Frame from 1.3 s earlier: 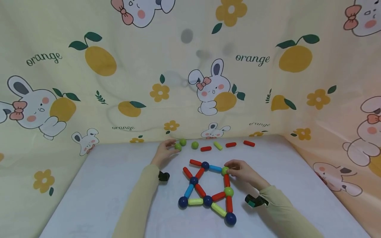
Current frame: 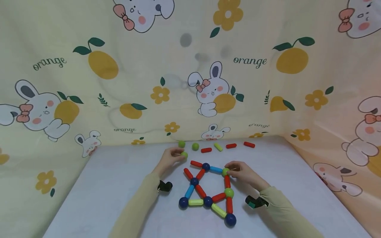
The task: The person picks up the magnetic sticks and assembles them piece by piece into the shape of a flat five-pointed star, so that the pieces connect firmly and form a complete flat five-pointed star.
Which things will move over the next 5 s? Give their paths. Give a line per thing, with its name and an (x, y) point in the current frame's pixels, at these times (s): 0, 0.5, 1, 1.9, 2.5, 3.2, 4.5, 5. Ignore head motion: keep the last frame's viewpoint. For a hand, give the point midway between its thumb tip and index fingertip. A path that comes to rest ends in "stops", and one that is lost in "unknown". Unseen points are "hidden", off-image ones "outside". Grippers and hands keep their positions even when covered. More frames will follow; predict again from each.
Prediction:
magnetic stick and ball star frame: (211, 187) (211, 187) (211, 187) (211, 187) (211, 187) (211, 187) (210, 186) (202, 189)
green magnetic ball: (185, 155) (182, 165) (183, 165) (183, 164) (185, 164) (186, 165) (186, 165) (192, 160)
left hand: (188, 153) (185, 162) (186, 163) (186, 162) (188, 161) (188, 162) (190, 196) (174, 182)
right hand: (229, 169) (229, 169) (227, 163) (201, 159) (200, 162) (200, 163) (208, 162) (210, 166)

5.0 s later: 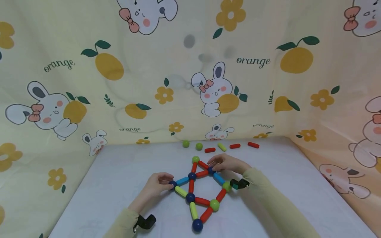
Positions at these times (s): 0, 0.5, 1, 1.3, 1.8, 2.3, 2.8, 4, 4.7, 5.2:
magnetic stick and ball star frame: (205, 188) (196, 188) (192, 186) stops
red magnetic stick: (210, 150) (210, 150) (210, 150) (209, 151) (210, 155) (215, 161) (216, 170) stops
lime green magnetic stick: (222, 147) (222, 147) (222, 147) (222, 147) (222, 147) (222, 147) (222, 147) (222, 147) (221, 154) (226, 168)
left hand: (177, 182) (171, 173) (168, 171) stops
right hand: (214, 166) (213, 163) (214, 150) (213, 151) (212, 155) (216, 161) (218, 169) (226, 149) (224, 153) (227, 167)

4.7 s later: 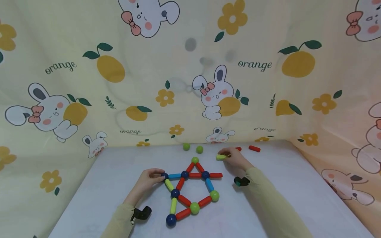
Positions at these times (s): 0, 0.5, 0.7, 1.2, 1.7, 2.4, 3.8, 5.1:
magnetic stick and ball star frame: (192, 190) (192, 190) (192, 190) (192, 190) (192, 190) (192, 190) (201, 184) (208, 188)
green magnetic ball: (195, 161) (195, 161) (195, 161) (195, 161) (195, 161) (195, 161) (172, 174) (175, 188)
red magnetic stick: (216, 175) (216, 175) (216, 175) (216, 175) (216, 175) (216, 175) (194, 160) (191, 166)
lime green magnetic stick: (221, 157) (227, 172) (226, 179) (223, 189) (220, 188) (220, 188) (205, 160) (201, 162)
left hand: (168, 174) (168, 174) (168, 174) (168, 174) (168, 174) (167, 173) (185, 205) (177, 177)
right hand: (224, 156) (228, 171) (228, 179) (225, 188) (223, 185) (224, 196) (226, 184) (241, 191)

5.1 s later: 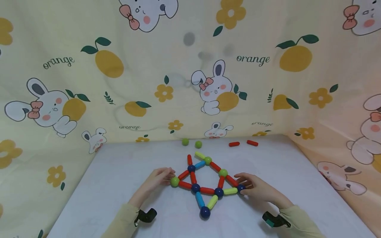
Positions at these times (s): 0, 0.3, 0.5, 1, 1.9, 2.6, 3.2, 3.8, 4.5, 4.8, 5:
magnetic stick and ball star frame: (207, 181) (214, 182) stops
green magnetic ball: (175, 182) (184, 194) (186, 197) (184, 193) stops
green magnetic ball: (185, 142) (185, 142) (185, 142) (185, 142) (187, 145) (186, 150) (186, 161) (188, 161) stops
red magnetic stick: (190, 160) (190, 167) stops
left hand: (177, 171) (184, 180) (185, 177) (183, 143) (189, 136) (191, 149) (192, 159) (192, 161) (193, 157) stops
right hand: (239, 184) (247, 178) (249, 177) (249, 177) (249, 177) (249, 177) (249, 177) (248, 180) (233, 164) (213, 156) (207, 158)

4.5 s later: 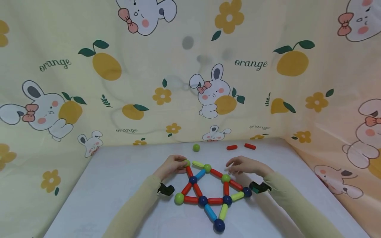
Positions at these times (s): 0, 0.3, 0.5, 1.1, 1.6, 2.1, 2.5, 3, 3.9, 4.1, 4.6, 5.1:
magnetic stick and ball star frame: (211, 188) (211, 187) (211, 188) (211, 187) (211, 187) (211, 187) (210, 187) (203, 188) (189, 186) stops
green magnetic ball: (179, 198) (179, 198) (179, 198) (179, 198) (179, 198) (179, 198) (180, 197) (169, 188) (159, 176) stops
red magnetic stick: (189, 171) (189, 171) (189, 172) (191, 171) (191, 171) (191, 171) (191, 171) (189, 167) (183, 163) stops
red magnetic stick: (232, 147) (232, 147) (232, 147) (232, 147) (232, 147) (232, 147) (232, 147) (232, 147) (232, 147) (233, 148) (233, 152) (215, 163)
left hand: (191, 161) (190, 161) (190, 160) (191, 160) (190, 163) (185, 182) (186, 192) (175, 183) (164, 172) stops
right hand: (231, 168) (211, 160) (205, 161) (203, 163) (208, 163) (210, 163) (210, 163) (209, 165) (235, 147) (234, 147) (235, 152) (216, 164)

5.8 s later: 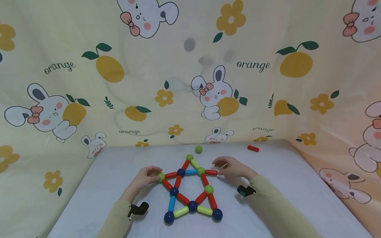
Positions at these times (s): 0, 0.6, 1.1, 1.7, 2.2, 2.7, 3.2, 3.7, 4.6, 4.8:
red magnetic stick: (254, 148) (254, 148) (253, 148) (252, 147) (245, 153) (238, 159) (226, 176) (218, 184) stops
right hand: (219, 167) (252, 150) (257, 149) (255, 148) (249, 152) (240, 159) (227, 176) (220, 184) (221, 182) (219, 173)

